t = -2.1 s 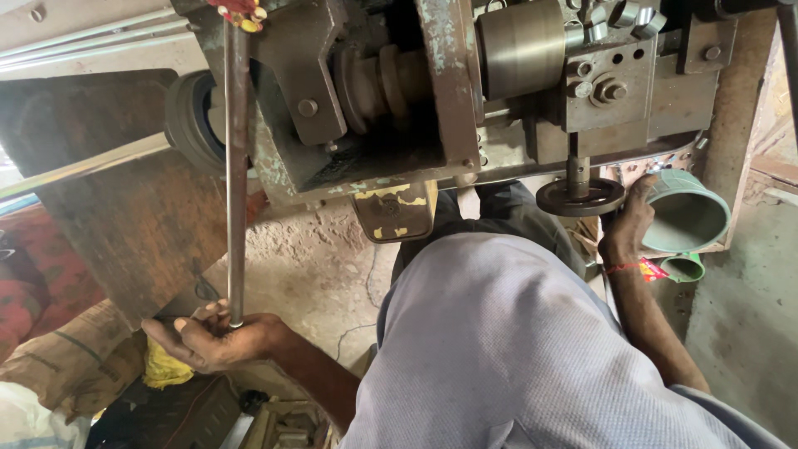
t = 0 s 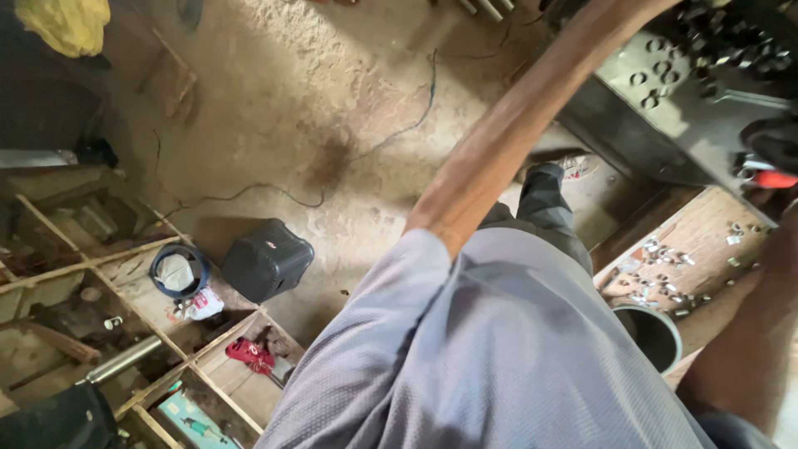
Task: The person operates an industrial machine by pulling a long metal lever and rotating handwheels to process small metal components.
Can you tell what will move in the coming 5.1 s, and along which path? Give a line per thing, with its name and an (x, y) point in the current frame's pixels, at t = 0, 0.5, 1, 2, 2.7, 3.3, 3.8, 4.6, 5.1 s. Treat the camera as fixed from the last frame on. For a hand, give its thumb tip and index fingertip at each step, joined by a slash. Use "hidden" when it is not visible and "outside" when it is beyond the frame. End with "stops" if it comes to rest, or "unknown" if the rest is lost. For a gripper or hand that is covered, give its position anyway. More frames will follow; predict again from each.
dark metal handwheel: (776, 141) (776, 141) (776, 141) (765, 201) (712, 221) (719, 219) (770, 204) (727, 215) (735, 213)
right hand: (792, 165)/(758, 155) (781, 122)/(767, 115) (783, 175)/(769, 169) (746, 228)/(737, 239) (691, 210)/(686, 214) (705, 238)/(700, 235) (792, 240)/(731, 230) (779, 259)/(705, 262) (755, 247)/(701, 249)

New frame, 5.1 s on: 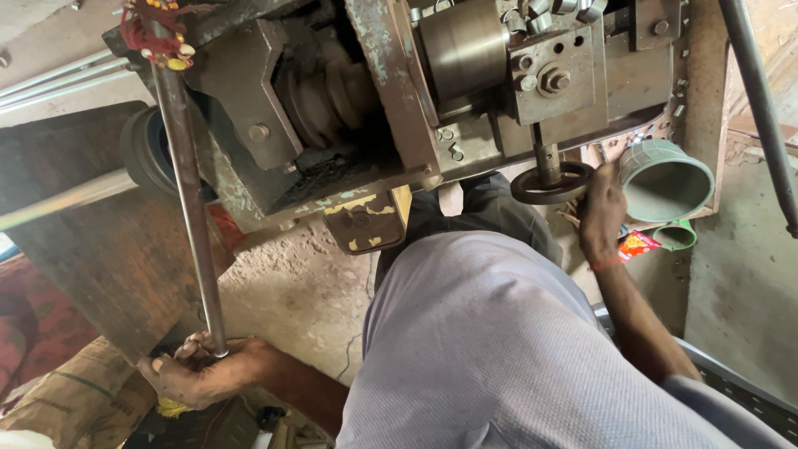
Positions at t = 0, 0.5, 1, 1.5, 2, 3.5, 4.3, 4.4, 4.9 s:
long steel lever with red tassel: (192, 202) (190, 209) (204, 211) (188, 210) (192, 209) (208, 208) (190, 208) stops
left hand: (168, 366)/(148, 365) (194, 346)/(156, 374) (192, 373)/(156, 387) (178, 356)/(147, 372) (180, 345)/(152, 368) (212, 347)/(176, 375) (159, 373)/(139, 360) (155, 371)/(140, 354) (180, 346)/(152, 364)
right hand: (597, 175)/(576, 202) (558, 207)/(550, 205) (531, 200)/(524, 190) (539, 195)/(534, 187) (616, 167)/(583, 193) (548, 194)/(539, 184) (560, 191)/(549, 191) (602, 179)/(569, 181) (616, 165)/(589, 197)

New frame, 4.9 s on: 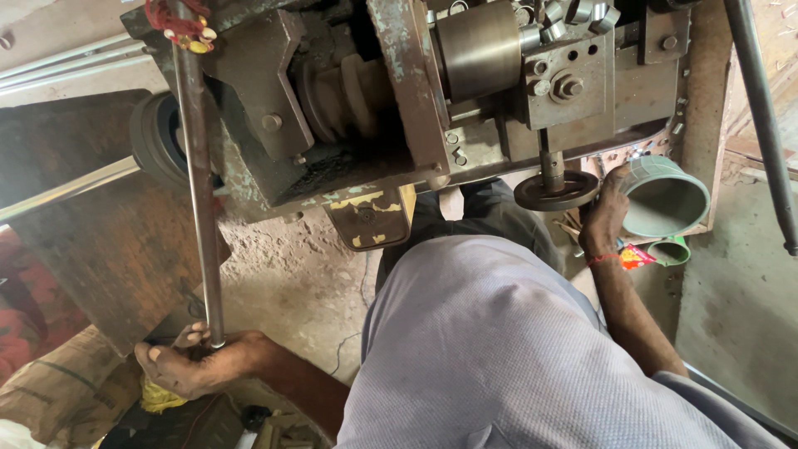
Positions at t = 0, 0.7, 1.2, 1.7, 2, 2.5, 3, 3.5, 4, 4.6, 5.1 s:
left hand: (183, 332)/(155, 349) (185, 333)/(160, 345) (204, 333)/(172, 360) (179, 333)/(145, 357) (180, 333)/(152, 355) (173, 348)/(147, 346) (184, 348)/(155, 348) (176, 352)/(148, 361) (193, 329)/(157, 357) (152, 357)/(125, 355) (180, 334)/(144, 355)
right hand: (624, 172)/(595, 203) (557, 206)/(553, 200) (548, 204)/(544, 187) (542, 199)/(537, 189) (602, 183)/(569, 191) (630, 170)/(594, 190) (527, 207)/(525, 209) (537, 214)/(530, 205) (519, 218)/(521, 225) (530, 220)/(523, 219) (557, 198)/(544, 197)

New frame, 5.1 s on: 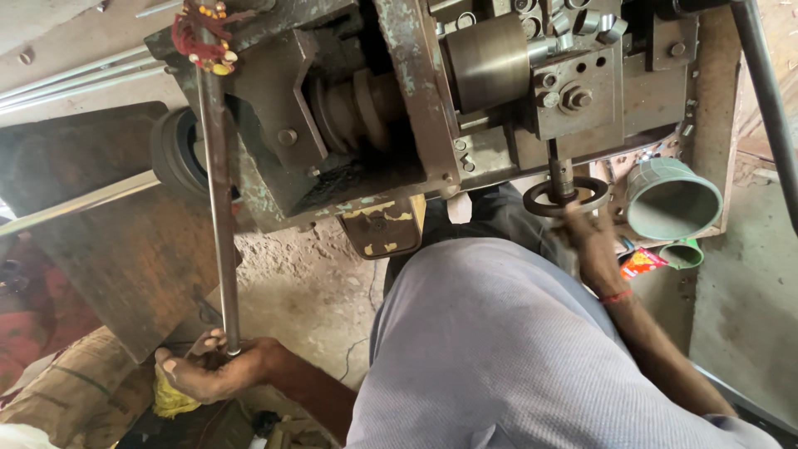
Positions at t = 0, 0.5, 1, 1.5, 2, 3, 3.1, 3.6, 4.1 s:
left hand: (201, 342)/(167, 363) (201, 336)/(170, 363) (200, 343)/(169, 364) (210, 336)/(171, 368) (214, 336)/(177, 362) (186, 367)/(167, 356) (183, 372)/(171, 348) (201, 360)/(172, 363) (184, 376)/(162, 365)
right hand: (569, 204)/(555, 202) (634, 178)/(598, 208) (627, 180)/(595, 208) (579, 209)/(568, 208) (556, 216)/(550, 203) (642, 179)/(600, 184) (643, 180)/(601, 187) (551, 209)/(555, 198) (543, 221)/(540, 222)

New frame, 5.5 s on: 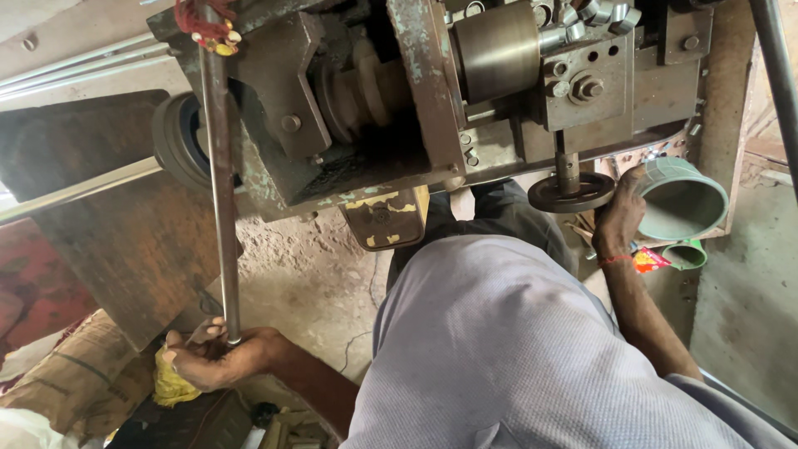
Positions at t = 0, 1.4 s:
right hand: (641, 174)/(593, 195) (535, 214)/(540, 218)

